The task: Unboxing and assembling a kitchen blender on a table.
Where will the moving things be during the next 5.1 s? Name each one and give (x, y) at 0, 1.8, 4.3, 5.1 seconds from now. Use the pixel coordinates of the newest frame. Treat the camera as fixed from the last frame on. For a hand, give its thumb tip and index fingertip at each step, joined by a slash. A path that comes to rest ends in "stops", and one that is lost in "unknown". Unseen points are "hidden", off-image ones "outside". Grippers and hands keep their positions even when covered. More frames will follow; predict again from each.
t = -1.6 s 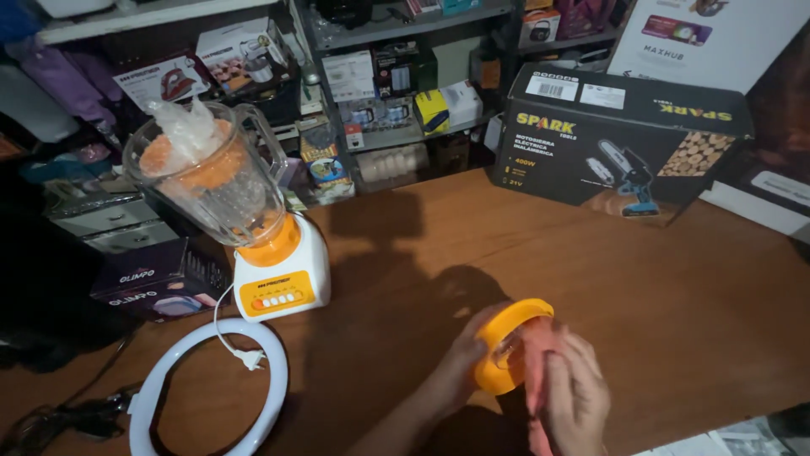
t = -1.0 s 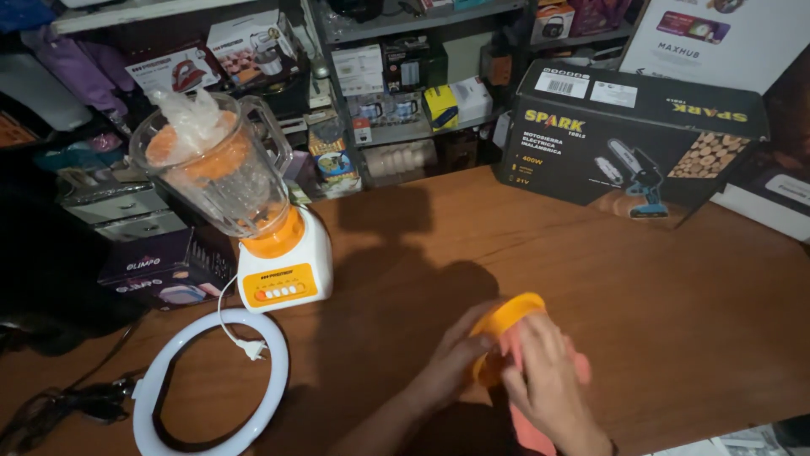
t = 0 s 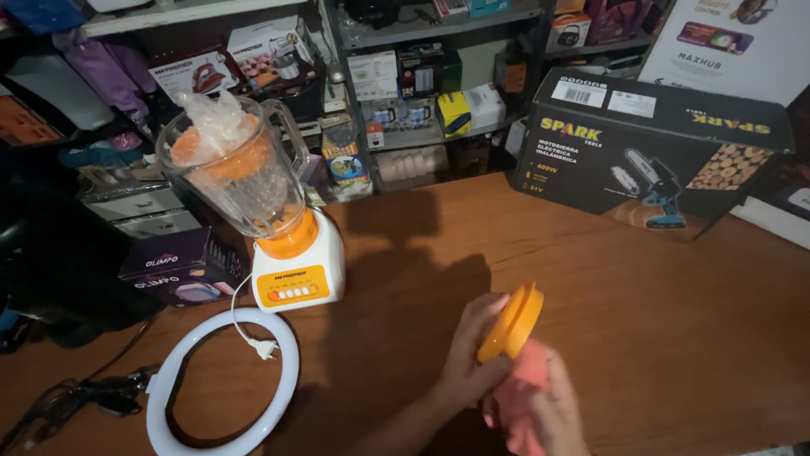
orange blender lid: (513, 324) (498, 352) (491, 318) (507, 347)
pink cleaning cloth: (521, 393) (539, 380) (534, 385) (541, 388)
left hand: (507, 358)/(505, 303) (460, 328)/(476, 328) (454, 302)/(473, 310) (477, 330)/(484, 339)
right hand: (508, 380)/(513, 338) (547, 359)/(546, 365) (545, 329)/(546, 361) (560, 367)/(555, 353)

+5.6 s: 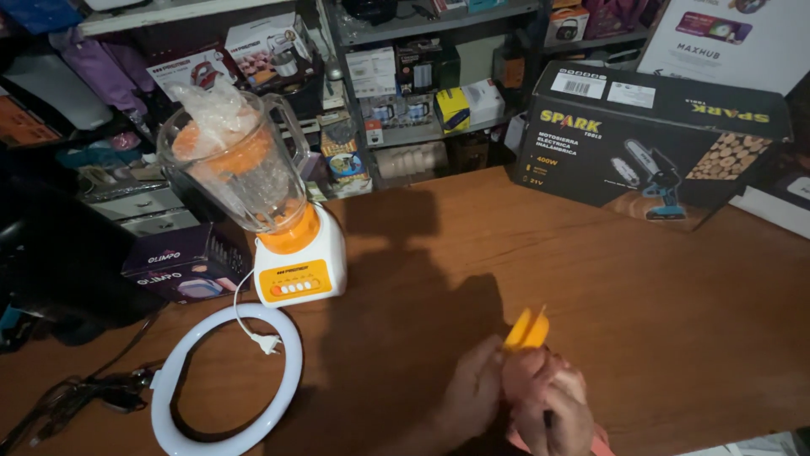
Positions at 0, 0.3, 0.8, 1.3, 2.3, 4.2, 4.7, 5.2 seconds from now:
orange blender lid: (525, 334) (517, 344) (505, 335) (516, 335) (517, 331) (295, 279) (299, 267) (282, 221)
pink cleaning cloth: (534, 386) (558, 389) (541, 409) (575, 386) (527, 406) hidden hidden hidden
left hand: (500, 351)/(508, 367) (523, 388)/(511, 389) (465, 345)/(477, 311) (488, 348)/(507, 307) (515, 367)/(512, 309) (353, 347)/(258, 257) (281, 353)/(215, 276) (185, 225)/(208, 191)
right hand: (517, 399)/(529, 394) (571, 361)/(578, 328) (558, 354)/(564, 326) (517, 407)/(523, 410) (512, 402)/(498, 372) (514, 343)/(514, 266) (368, 252)/(360, 225) (334, 177)/(318, 173)

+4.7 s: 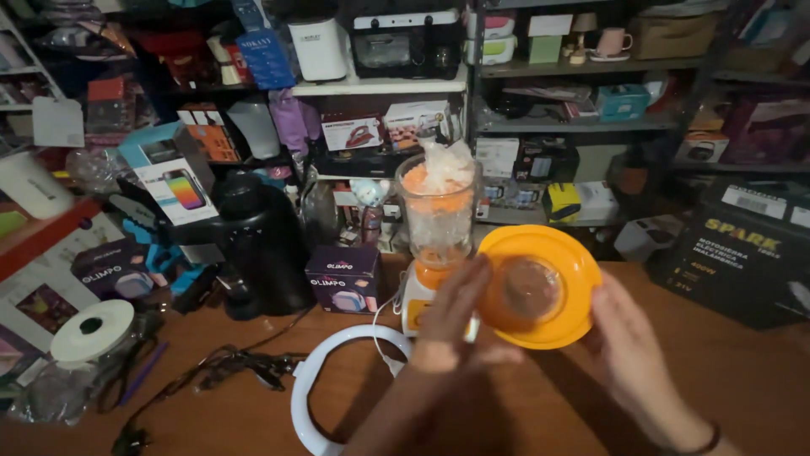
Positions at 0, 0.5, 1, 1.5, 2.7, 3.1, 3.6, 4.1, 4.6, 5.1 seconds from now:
orange blender lid: (535, 286) (512, 245) (553, 243) (543, 272) (454, 153) (453, 159) (449, 158) (451, 155) (442, 171) (426, 168)
left hand: (518, 356)/(487, 270) (457, 226)/(471, 206) (479, 244)/(492, 212) (488, 303)/(514, 247) (428, 180)/(431, 146) (416, 174)/(431, 150) (427, 155)/(435, 144) (418, 133)/(415, 156) (407, 178)/(412, 170) (442, 231)/(391, 167)
right hand: (597, 290)/(579, 266) (559, 220)/(536, 216) (569, 177)/(551, 202) (528, 191)/(518, 204) (468, 133)/(469, 122) (468, 140)/(465, 130) (453, 141)/(468, 133) (465, 156)/(477, 129) (470, 160)/(463, 147) (429, 199)/(420, 144)

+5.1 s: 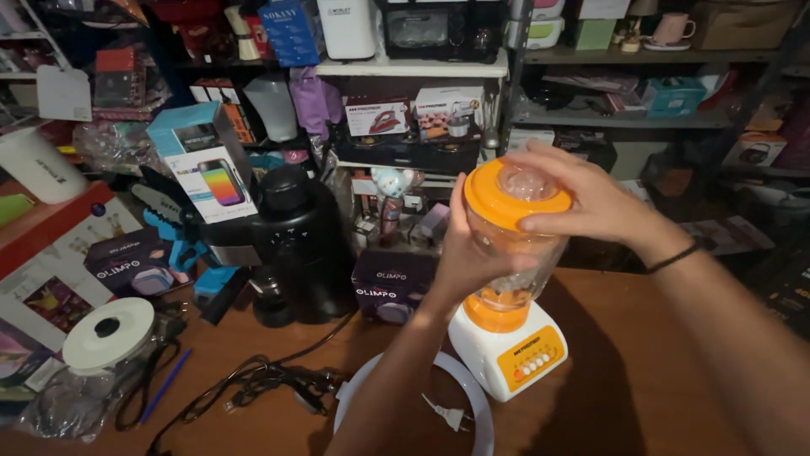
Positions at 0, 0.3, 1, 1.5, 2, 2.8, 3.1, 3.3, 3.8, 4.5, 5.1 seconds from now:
orange blender lid: (518, 191) (507, 192) (522, 205) (526, 204) (519, 200) (525, 193) (525, 190) (529, 191) (530, 198) (516, 193) (543, 182)
left hand: (533, 272)/(459, 182) (536, 267)/(458, 177) (493, 189)/(513, 163) (498, 187)/(520, 162) (481, 188)/(504, 170) (475, 192)/(503, 165) (474, 191)/(499, 175) (478, 189)/(501, 176) (481, 190)/(488, 166) (470, 186)/(487, 165) (533, 369)/(454, 293)
right hand: (521, 233)/(509, 159) (496, 222)/(504, 160) (516, 182)/(507, 154) (529, 192)/(521, 156) (526, 189)/(510, 159) (544, 217)/(540, 167) (561, 212)/(552, 169) (551, 175)/(545, 160) (513, 188)/(532, 166) (519, 188)/(515, 152) (584, 301)/(580, 261)

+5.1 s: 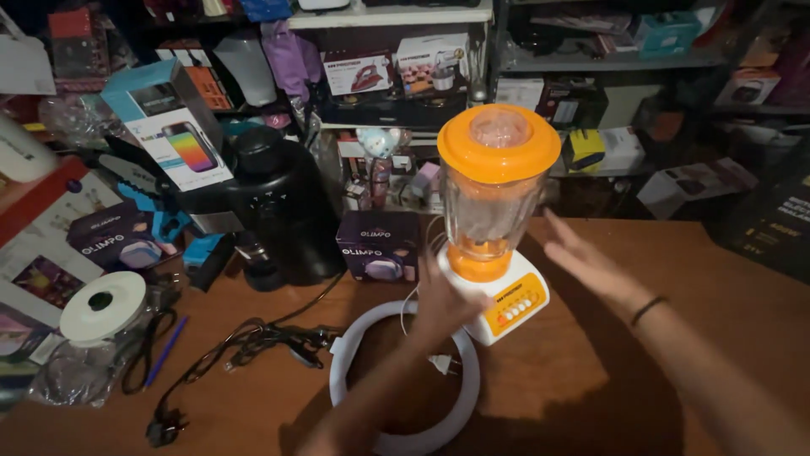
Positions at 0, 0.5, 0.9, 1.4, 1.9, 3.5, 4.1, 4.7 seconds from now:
white and orange blender with glass jar: (485, 250) (492, 254) (493, 240) (483, 235) (458, 221) stops
black Spark tools box: (772, 225) (772, 225) (772, 225) (772, 225) (772, 225) outside outside outside
left hand: (499, 308)/(428, 244) (525, 337)/(441, 261) (490, 322)/(476, 243) (479, 306)/(459, 247) (508, 310)/(500, 289) outside (728, 372)/(676, 249) (618, 285)/(634, 277)
right hand: (547, 243)/(547, 207) (519, 301)/(538, 266) (500, 307)/(539, 271) (509, 360)/(527, 298) outside outside outside (807, 292)/(787, 287)

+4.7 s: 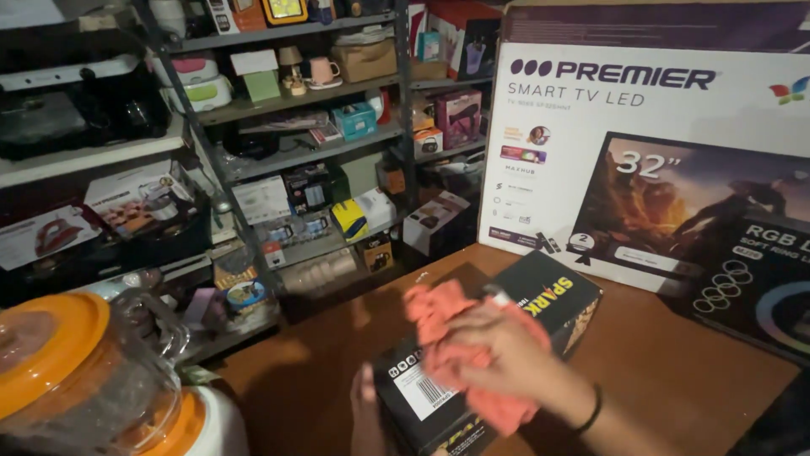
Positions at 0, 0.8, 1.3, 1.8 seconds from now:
pink cleaning cloth: (471, 348) (532, 368) (474, 368) (669, 342)
black Spark tools box: (494, 348) (484, 385) (482, 358) (488, 351)
left hand: (372, 377)/(384, 359) (422, 403)/(386, 344) (395, 367)/(373, 317) (393, 366)/(374, 321)
right hand: (447, 360)/(437, 359) (539, 377)/(528, 361) (443, 390)/(443, 367) (614, 332)/(614, 317)

